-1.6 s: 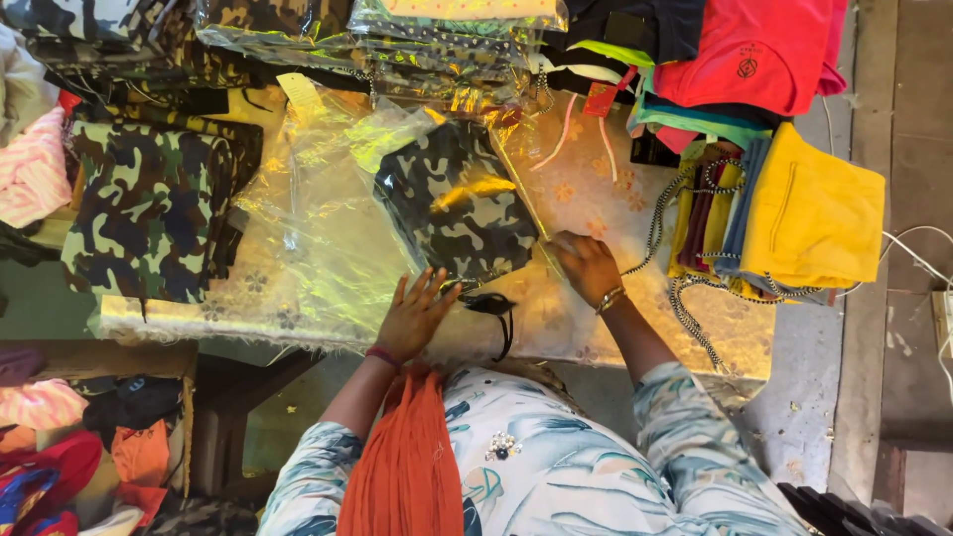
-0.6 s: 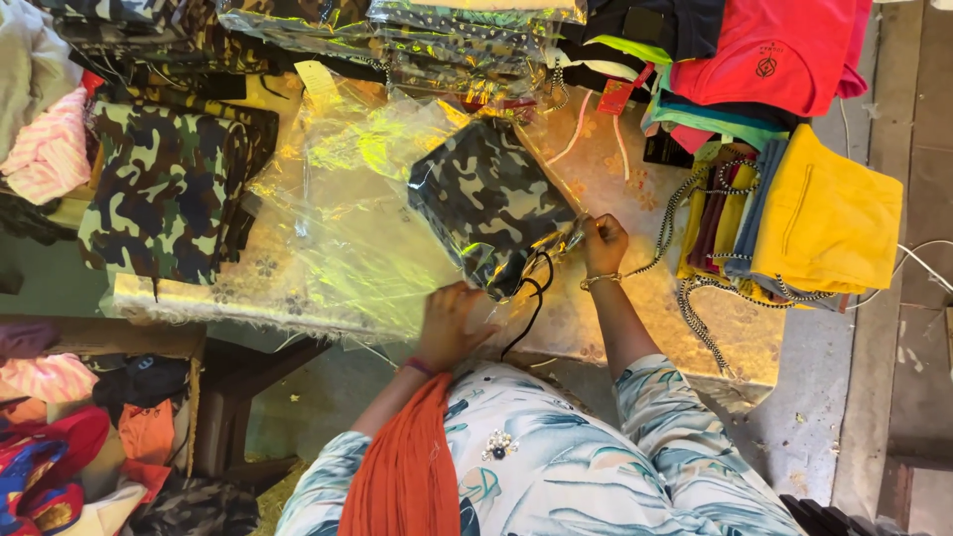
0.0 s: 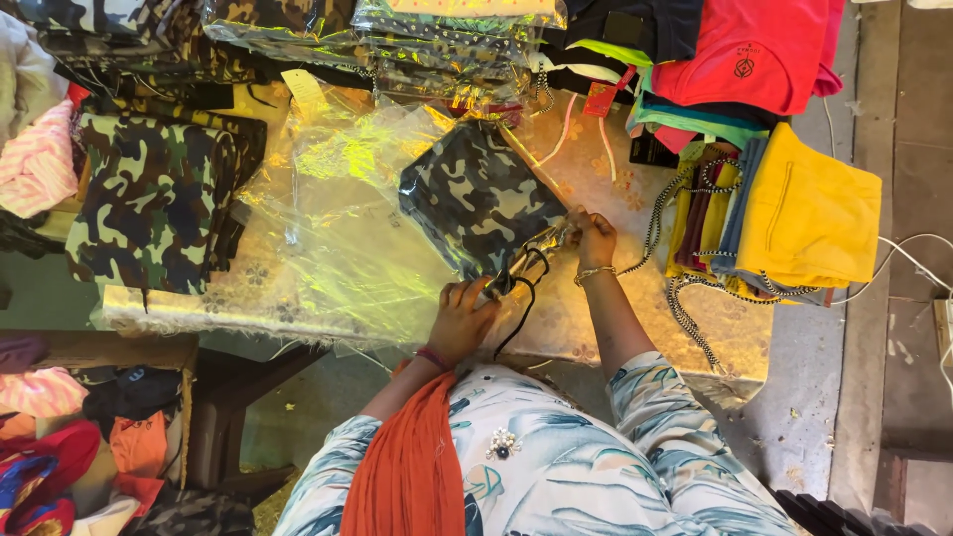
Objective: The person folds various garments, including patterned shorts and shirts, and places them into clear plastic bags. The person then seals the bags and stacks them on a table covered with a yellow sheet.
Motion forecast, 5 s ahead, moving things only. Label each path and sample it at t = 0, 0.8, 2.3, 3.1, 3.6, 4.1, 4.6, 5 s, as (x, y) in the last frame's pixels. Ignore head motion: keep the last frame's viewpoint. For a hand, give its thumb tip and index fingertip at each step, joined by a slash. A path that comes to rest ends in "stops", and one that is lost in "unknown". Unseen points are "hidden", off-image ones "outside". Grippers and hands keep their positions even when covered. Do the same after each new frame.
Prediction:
bagged camouflage shorts: (479, 201) (461, 199) (237, 121) outside outside outside stops
green camouflage shorts: (149, 204) (149, 204) (149, 204) (149, 204) (149, 204) (157, 196) (150, 196) (175, 179)
left hand: (496, 318)/(497, 301) (417, 266)/(421, 267) (230, 176)/(233, 167) outside/(317, 24) (271, 27)/(301, 32) (225, 182)/(188, 172) (134, 187)/(152, 191) (167, 217)/(167, 215)
right hand: (581, 205)/(581, 227) (541, 273)/(529, 240) (485, 305)/(478, 273) (483, 306)/(472, 272) (485, 304)/(474, 271) (485, 300)/(477, 269) (486, 285)/(488, 264) (485, 294)/(474, 257)

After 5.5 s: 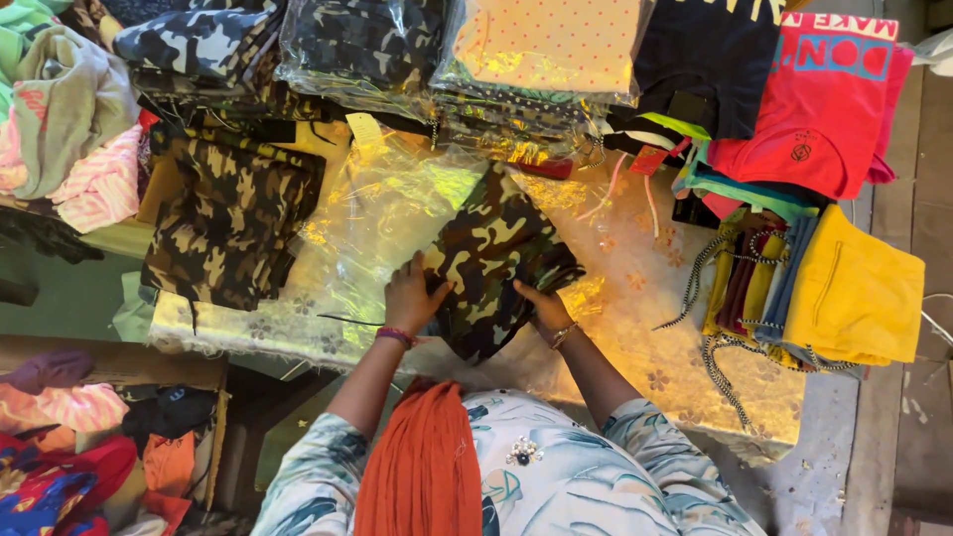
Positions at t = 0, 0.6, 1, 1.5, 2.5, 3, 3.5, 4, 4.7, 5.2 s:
green camouflage shorts: (496, 264) (529, 285) (581, 286) (594, 303) (558, 308) (558, 315) (562, 315) (564, 308) (487, 294) (494, 295)
clear plastic bag: hidden hidden hidden (437, 241) (396, 227) (390, 246) (469, 266) (397, 276) (389, 286) (379, 300)
left hand: (449, 278)/(416, 247) (527, 330)/(526, 299) (477, 331)/(450, 277) (501, 315)/(492, 287) (313, 284)/(356, 267) (442, 301)/(422, 280) (461, 277)/(451, 250) (332, 334)/(313, 335) (320, 348)/(280, 340) (353, 332)/(356, 313)
right hand: (517, 285)/(516, 275) (515, 288)/(531, 264) (595, 275)/(580, 270) (611, 287)/(597, 288) (562, 305)/(560, 294) (564, 305)/(563, 290) (564, 305)/(565, 290) (563, 312)/(563, 292) (504, 292)/(495, 270) (508, 291)/(505, 272)

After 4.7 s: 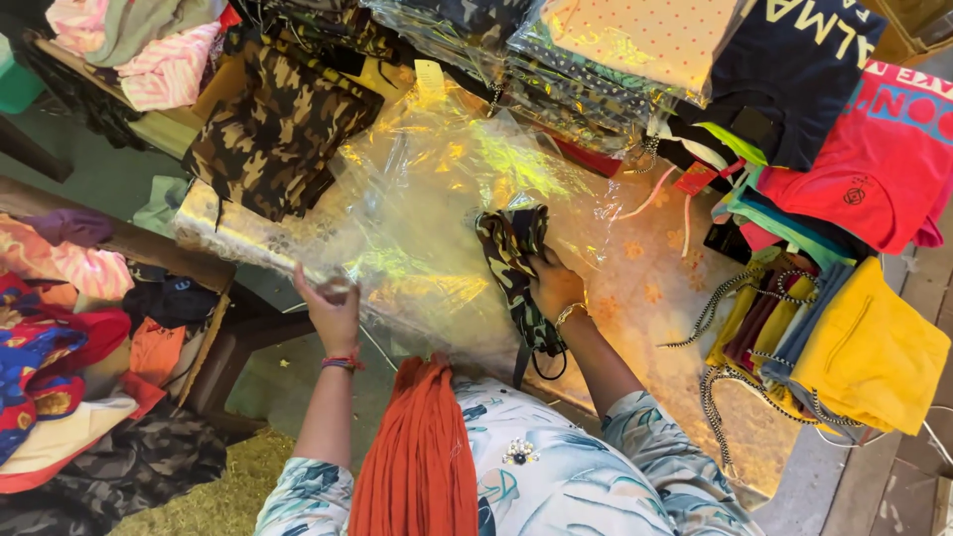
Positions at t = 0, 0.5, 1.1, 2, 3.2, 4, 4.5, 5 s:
green camouflage shorts: (518, 275) (525, 278) (587, 285) (562, 320) (533, 278) (519, 281) stops
clear plastic bag: (424, 246) (415, 252) (461, 219) (504, 219) (505, 234) (504, 251) (506, 260) (505, 259)
left hand: (345, 285)/(309, 268) (383, 275)/(391, 259) (484, 293)/(492, 268) (531, 280)/(545, 262) (500, 316)/(527, 279) (487, 334)/(455, 283) (480, 329)/(466, 289) (472, 335)/(450, 289)
right hand: (532, 281)/(529, 258) (537, 282)/(538, 263) (602, 294)/(603, 276) (568, 312)/(573, 303) (539, 287)/(543, 282) (534, 284)/(529, 235) (525, 323)/(534, 284) (499, 286)/(486, 268)

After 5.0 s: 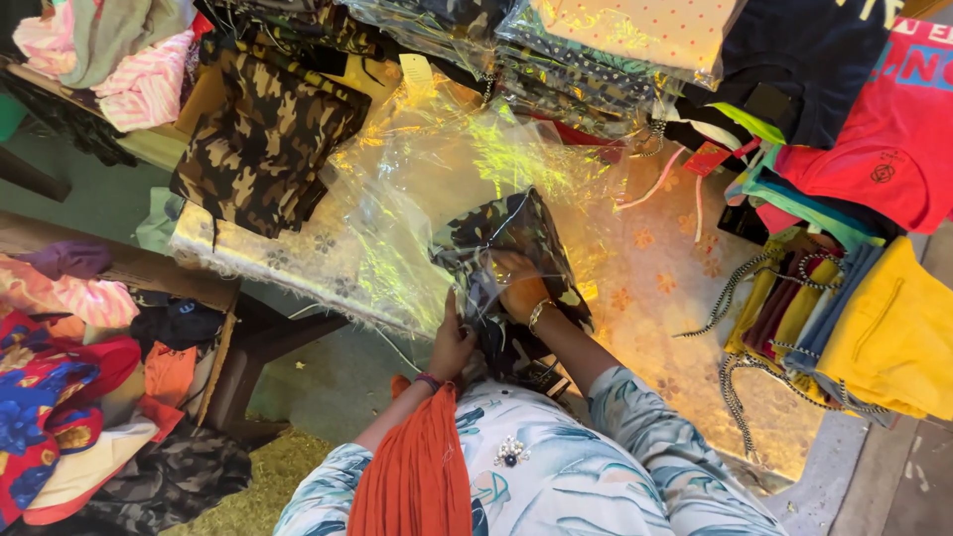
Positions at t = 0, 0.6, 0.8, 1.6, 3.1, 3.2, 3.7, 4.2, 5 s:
green camouflage shorts: (509, 274) (515, 277) (513, 274) (478, 262) (420, 137) (420, 137) (490, 219) (486, 218) (462, 189)
clear plastic bag: (499, 253) (502, 255) (501, 256) (475, 259) (424, 142) (424, 145) (492, 230) (490, 231) (468, 207)
left hand: (469, 331)/(445, 287) (477, 333)/(477, 293) (479, 335)/(481, 293) (444, 325)/(411, 283) (333, 154)/(327, 164) (340, 167)/(334, 177) (491, 326)/(487, 273) (492, 303)/(520, 277) (447, 321)/(468, 289)
right hand: (493, 281)/(480, 264) (455, 271)/(440, 252) (468, 269)/(450, 242) (505, 309)/(487, 295) (500, 93)/(491, 38) (508, 91)/(504, 34) (598, 265)/(601, 229) (606, 277)/(613, 258) (570, 247)/(559, 237)

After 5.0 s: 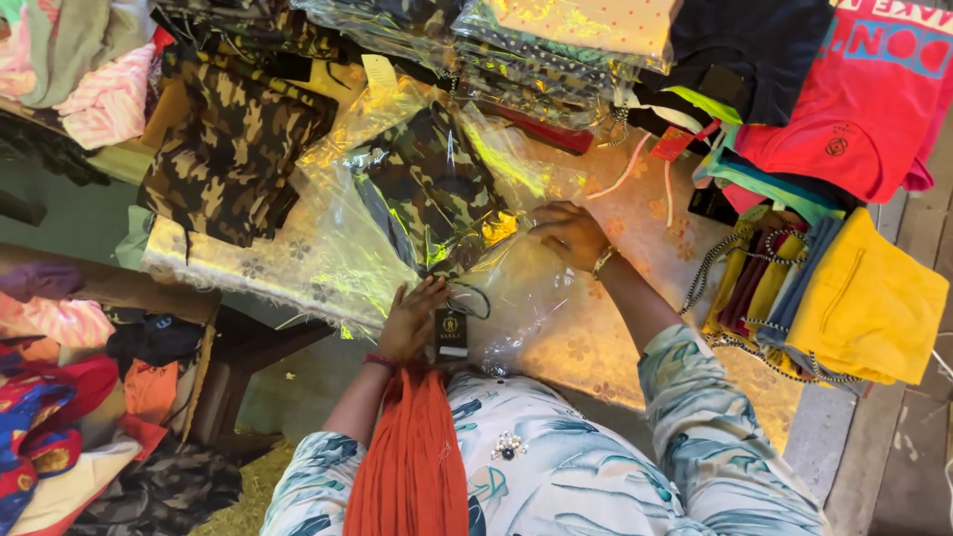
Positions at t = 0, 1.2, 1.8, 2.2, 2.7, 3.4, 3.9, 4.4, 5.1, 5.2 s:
green camouflage shorts: (433, 191) (441, 223) (473, 266) (474, 253) (376, 116) outside outside outside stops
clear plastic bag: (441, 208) (441, 228) (473, 266) (474, 253) (379, 119) outside outside outside stops
brown camouflage shorts: (237, 156) (237, 156) (237, 156) (237, 156) (237, 156) (237, 156) (237, 156) (237, 156) (243, 133) (248, 128)
left hand: (429, 322)/(447, 290) (358, 254)/(376, 248) (420, 208)/(392, 201) (442, 231)/(426, 195) (352, 102)/(336, 51) outside outside (422, 81)/(412, 28) (308, 165)/(282, 135) (307, 133)/(307, 99)
right hand: (545, 241)/(533, 232) (485, 247)/(482, 232) (529, 184)/(521, 189) (519, 204)/(532, 181) (543, 210)/(542, 205) (538, 227)/(536, 224) (547, 225)/(544, 218) (512, 231)/(527, 211) (493, 280)/(502, 248) (496, 279)/(498, 251)

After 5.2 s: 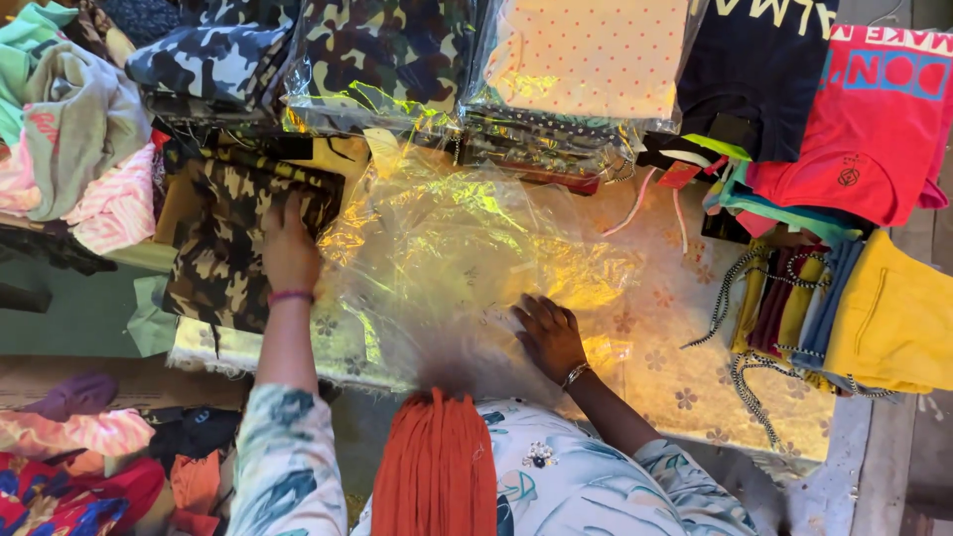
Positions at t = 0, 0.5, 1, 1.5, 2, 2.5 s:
brown camouflage shorts: (246, 246) (244, 259) (266, 338) (584, 362) (553, 329) (563, 325)
left hand: (302, 227)/(296, 192) (272, 239)/(266, 225) (202, 358)/(190, 343) (583, 353)/(567, 283) (509, 330)/(511, 329) (569, 384)/(563, 347)
right hand: (519, 336)/(517, 308) (520, 337)/(522, 306) (521, 332)/(523, 292) (583, 314)/(553, 303) (597, 285)/(560, 285) (542, 332)/(559, 294)

